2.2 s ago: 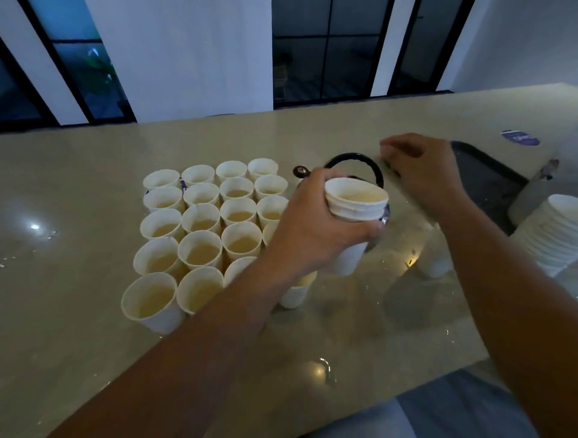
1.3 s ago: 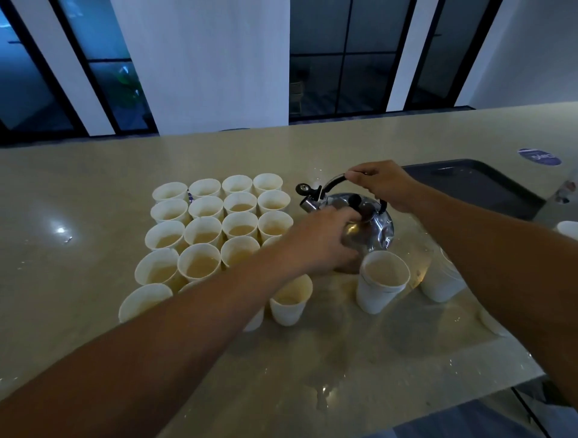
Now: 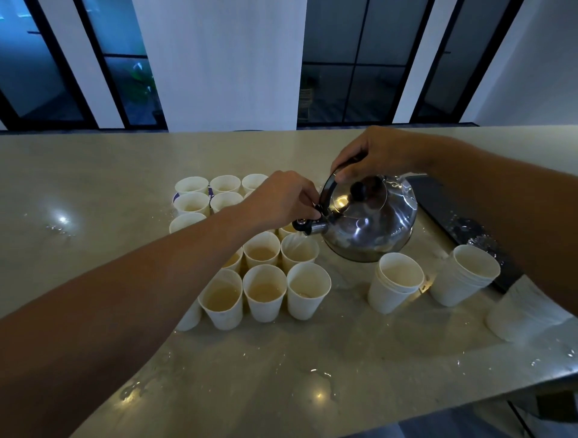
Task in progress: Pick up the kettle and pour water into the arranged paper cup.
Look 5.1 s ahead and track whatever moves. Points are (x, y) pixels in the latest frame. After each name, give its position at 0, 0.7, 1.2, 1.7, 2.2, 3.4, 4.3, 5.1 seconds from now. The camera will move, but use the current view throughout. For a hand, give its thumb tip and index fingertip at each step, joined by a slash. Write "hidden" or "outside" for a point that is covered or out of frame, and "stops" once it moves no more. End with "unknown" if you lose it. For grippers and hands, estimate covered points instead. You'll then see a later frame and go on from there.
steel kettle with black handle: (368, 217) (369, 218) (363, 211) (368, 219) (368, 216) (368, 218) (393, 226) (410, 232)
left hand: (318, 212)/(321, 204) (323, 216)/(324, 205) (332, 206)/(331, 195) (337, 224)/(333, 215) (338, 224)/(331, 212) (339, 223)/(332, 213) (376, 196)/(369, 194) (422, 260)/(409, 224)
right hand: (337, 178)/(330, 174) (340, 180)/(332, 177) (334, 166)/(341, 169) (331, 184)/(338, 185) (331, 188)/(334, 185) (336, 187)/(341, 186) (388, 160)/(401, 183) (406, 170)/(414, 185)

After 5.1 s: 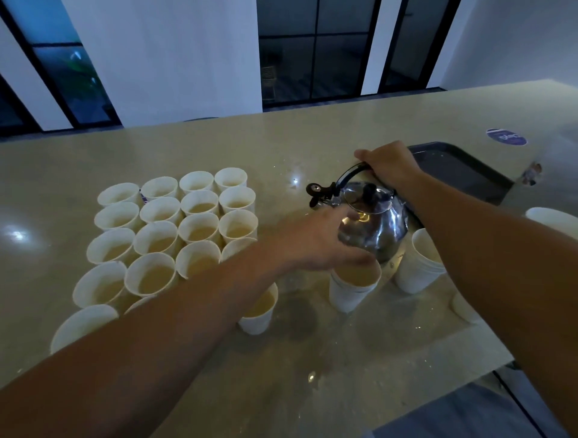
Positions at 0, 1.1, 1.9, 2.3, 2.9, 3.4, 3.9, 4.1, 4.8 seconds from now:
steel kettle with black handle: (368, 219) (308, 204) stops
short stack of white paper cups: (352, 284) (241, 246) (186, 229) (184, 227) (195, 229) (221, 235) (186, 238) (162, 232) (213, 194)
white paper cup: hidden hidden (265, 161) (261, 183) (262, 173) stops
left hand: (375, 256)/(362, 215) (260, 224)/(251, 208) (216, 220)/(170, 180) (211, 216)/(172, 184) (218, 201)/(191, 185) (257, 230)/(228, 201) (203, 226)/(186, 190) (184, 222)/(158, 184) (238, 196)/(202, 151)
right hand: (357, 151)/(367, 167) (278, 215)/(267, 213) (275, 162)/(271, 159) (269, 179)/(266, 178) (218, 174)/(206, 186) (255, 191)/(244, 196) (282, 184)/(280, 185) (278, 190)/(277, 192) (314, 146)/(328, 155)

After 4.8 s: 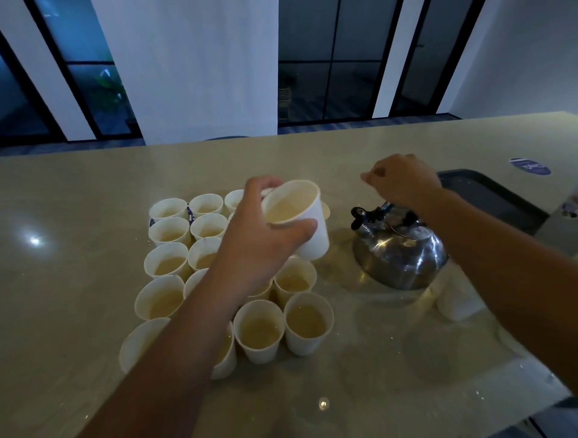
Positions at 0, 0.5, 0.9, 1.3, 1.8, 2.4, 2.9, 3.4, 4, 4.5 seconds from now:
steel kettle with black handle: (399, 247) (431, 249) (435, 248) (434, 249) (431, 248) (428, 247) (427, 248) (434, 244) (436, 241) (456, 241)
short stack of white paper cups: (299, 219) (346, 239) (328, 251) (319, 249) stops
left hand: (314, 221)/(281, 177) (353, 246)/(352, 205) (338, 252)/(335, 216) (336, 217)/(329, 194) (305, 229)/(313, 224) (303, 227)/(312, 225) (312, 222)/(316, 207) (370, 213)/(376, 206) (380, 219)/(374, 210) (385, 216)/(382, 208)
right hand: (363, 173)/(374, 181) (380, 185)/(401, 210) (382, 185)/(390, 201) (384, 185)/(393, 203) (386, 185)/(394, 200) (389, 187)/(394, 201) (384, 188)/(394, 205) (392, 206)/(409, 208) (391, 208)/(409, 209) (402, 208)/(428, 211)

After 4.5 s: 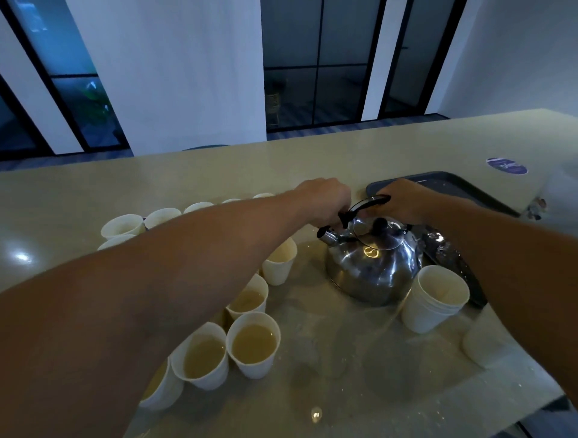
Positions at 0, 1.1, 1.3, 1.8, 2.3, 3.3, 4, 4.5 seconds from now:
steel kettle with black handle: (373, 258) (330, 188) (329, 188) (329, 189) (331, 188) (337, 195) (349, 201) (353, 202)
left hand: (343, 224)/(341, 216) (285, 169)/(281, 166) (281, 173)/(276, 169) (280, 177)/(274, 172) (281, 176)/(277, 170) (288, 166)/(283, 164) (294, 183)/(287, 174) (297, 186)/(289, 177)
right hand: (358, 215)/(384, 218) (287, 147)/(289, 144) (283, 150)/(284, 146) (280, 153)/(282, 149) (280, 154)/(282, 150) (294, 147)/(295, 144) (291, 161)/(293, 157) (294, 162)/(296, 159)

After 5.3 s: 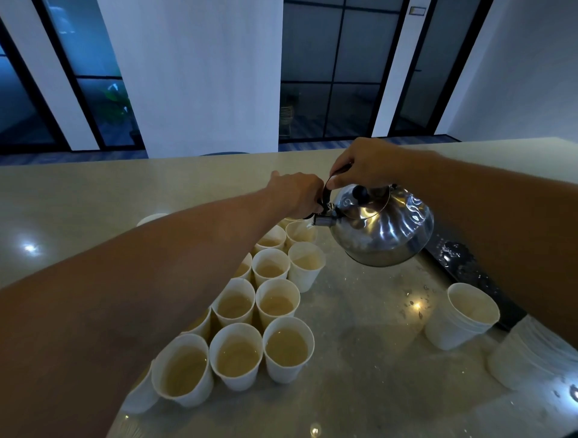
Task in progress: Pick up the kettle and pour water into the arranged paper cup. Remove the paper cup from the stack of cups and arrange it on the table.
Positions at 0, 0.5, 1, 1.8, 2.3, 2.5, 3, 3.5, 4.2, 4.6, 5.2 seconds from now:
steel kettle with black handle: (381, 223) (375, 229) (394, 252) (407, 254) (408, 253) (407, 255) (393, 258) (406, 263) (415, 263) (410, 284) (410, 284)
short stack of white paper cups: (461, 316) (461, 316) (461, 316) (461, 316) (461, 316) (461, 316) (461, 316) (461, 316) (461, 316) (461, 316) (430, 301)
left hand: (325, 203)/(318, 196) (323, 195)/(316, 189) (320, 214)/(321, 206) (332, 224)/(327, 209) (331, 226)/(326, 210) (331, 227)/(327, 210) (334, 206)/(331, 201) (357, 228)/(361, 218) (366, 234)/(369, 221) (447, 319)/(432, 272) (461, 306)/(409, 267)
right hand: (327, 183)/(329, 179) (336, 173)/(333, 170) (336, 190)/(333, 184) (335, 199)/(333, 193) (332, 198)/(331, 194) (332, 199)/(331, 194) (352, 190)/(363, 187) (395, 208)/(401, 209) (410, 216)/(405, 206) (437, 259)/(457, 266) (402, 282)/(401, 249)

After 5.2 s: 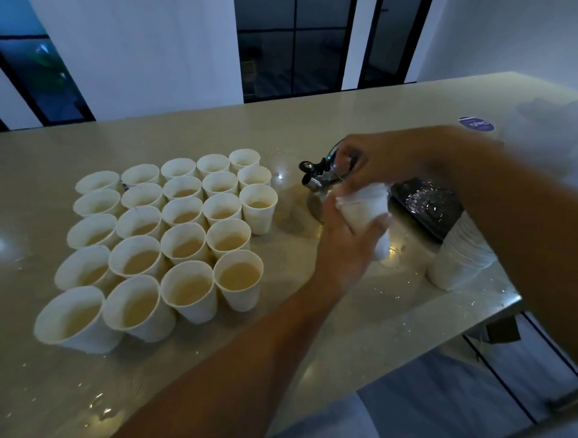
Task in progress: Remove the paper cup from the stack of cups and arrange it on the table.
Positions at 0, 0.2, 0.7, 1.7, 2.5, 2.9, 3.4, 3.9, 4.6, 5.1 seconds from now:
short stack of white paper cups: (367, 217) (308, 194) (228, 254) (195, 229) (209, 240) (218, 238) (215, 241) (210, 242) (256, 216) (305, 153)
white paper cup: hidden hidden hidden hidden hidden hidden (278, 178) (290, 264) (281, 266) (281, 266)
left hand: (390, 214)/(347, 188) (339, 191)/(282, 159) (256, 244)/(204, 202) (215, 208)/(182, 186) (236, 224)/(198, 196) (248, 225)/(217, 196) (243, 224)/(210, 193) (234, 223)/(202, 205) (287, 208)/(254, 179) (322, 137)/(294, 120)
right hand: (334, 197)/(337, 171) (273, 141)/(287, 155) (257, 209)/(245, 214) (279, 238)/(275, 227) (262, 196)/(248, 184) (254, 208)/(234, 203) (302, 163)/(298, 152) (299, 281)/(293, 271) (317, 191)/(308, 165) (333, 132)/(339, 114)

